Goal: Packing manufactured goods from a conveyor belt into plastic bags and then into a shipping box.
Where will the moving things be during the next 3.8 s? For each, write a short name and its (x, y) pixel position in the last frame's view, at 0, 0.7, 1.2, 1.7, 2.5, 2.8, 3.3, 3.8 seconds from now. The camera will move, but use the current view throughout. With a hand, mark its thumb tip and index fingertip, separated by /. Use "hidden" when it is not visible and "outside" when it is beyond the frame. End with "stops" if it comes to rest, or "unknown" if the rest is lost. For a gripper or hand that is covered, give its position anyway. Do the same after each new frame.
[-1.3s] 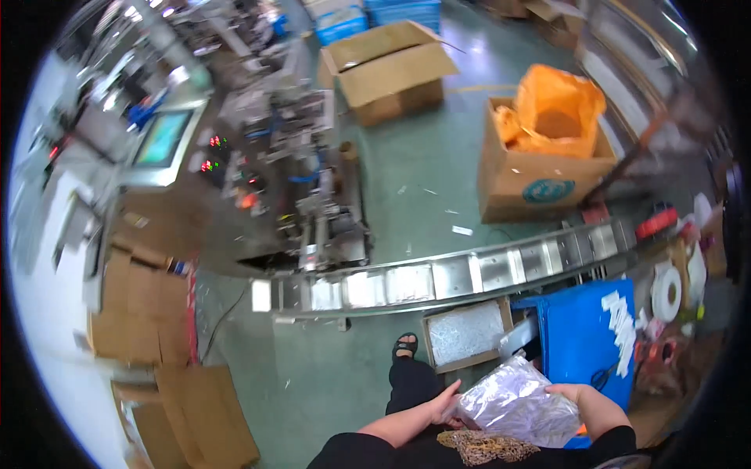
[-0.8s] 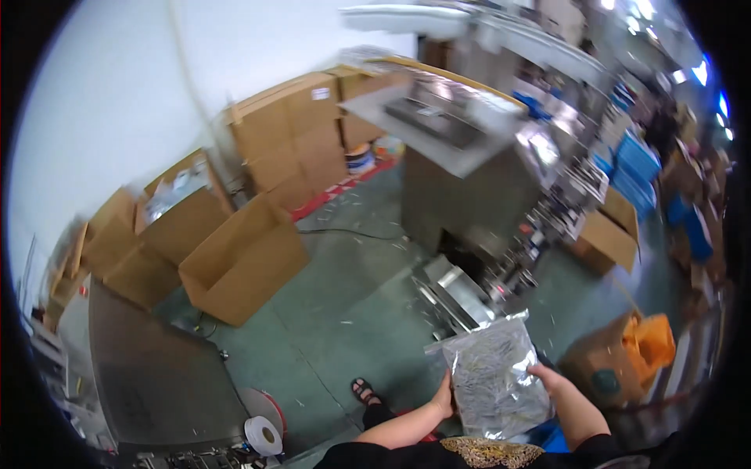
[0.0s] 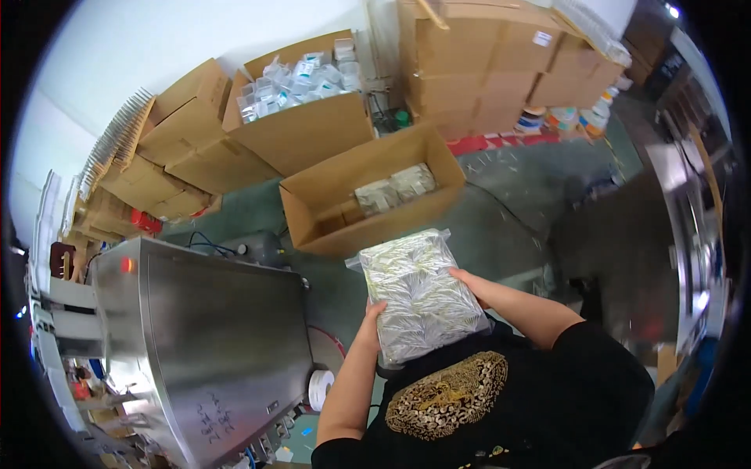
clear plastic bag of floss picks: (419, 295) (330, 183) (334, 200) (338, 215) (347, 216) (347, 189) stops
blue-backed strip of labels: hidden hidden (409, 193) (409, 193) (385, 203) (372, 191) stops
left hand: (386, 304)/(391, 291) (310, 201)/(324, 208) (311, 211)/(318, 217) (328, 223)/(328, 233) (332, 217)/(322, 215) (360, 196)/(371, 203) (369, 198)/(372, 200) (379, 209)/(379, 204)
right hand: (452, 268)/(437, 282) (361, 186)/(357, 203) (347, 216)/(352, 212) (375, 225)/(370, 220) (400, 207)/(402, 206) (383, 197)/(386, 198) (382, 201)/(382, 204) (382, 189)/(386, 186)

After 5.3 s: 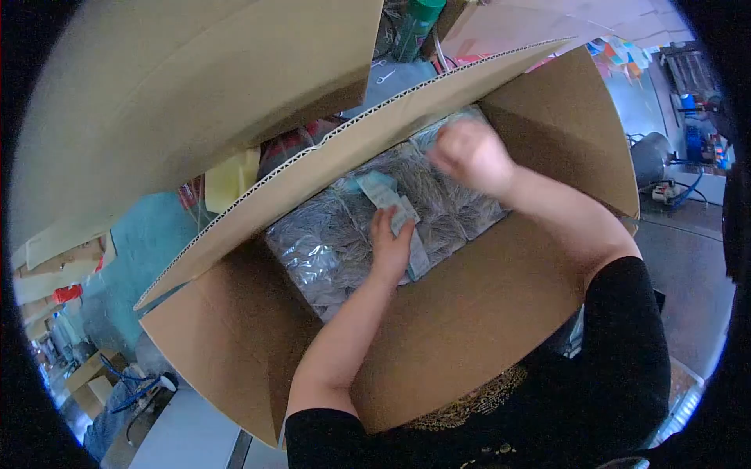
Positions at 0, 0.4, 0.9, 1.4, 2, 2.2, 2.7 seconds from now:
small white label sticker: hidden (347, 233) (331, 249) stops
left hand: (406, 223)/(384, 206) (347, 238)/(345, 234) (333, 250)/(318, 254) (300, 257)/(311, 254) (287, 247)/(269, 239) (344, 289)/(323, 255) unknown
right hand: (444, 156)/(448, 151) (419, 267)/(414, 253) (429, 250)/(424, 239) (451, 249)/(428, 211) (488, 233)/(467, 182) (537, 349)/(528, 310) outside/(606, 468)

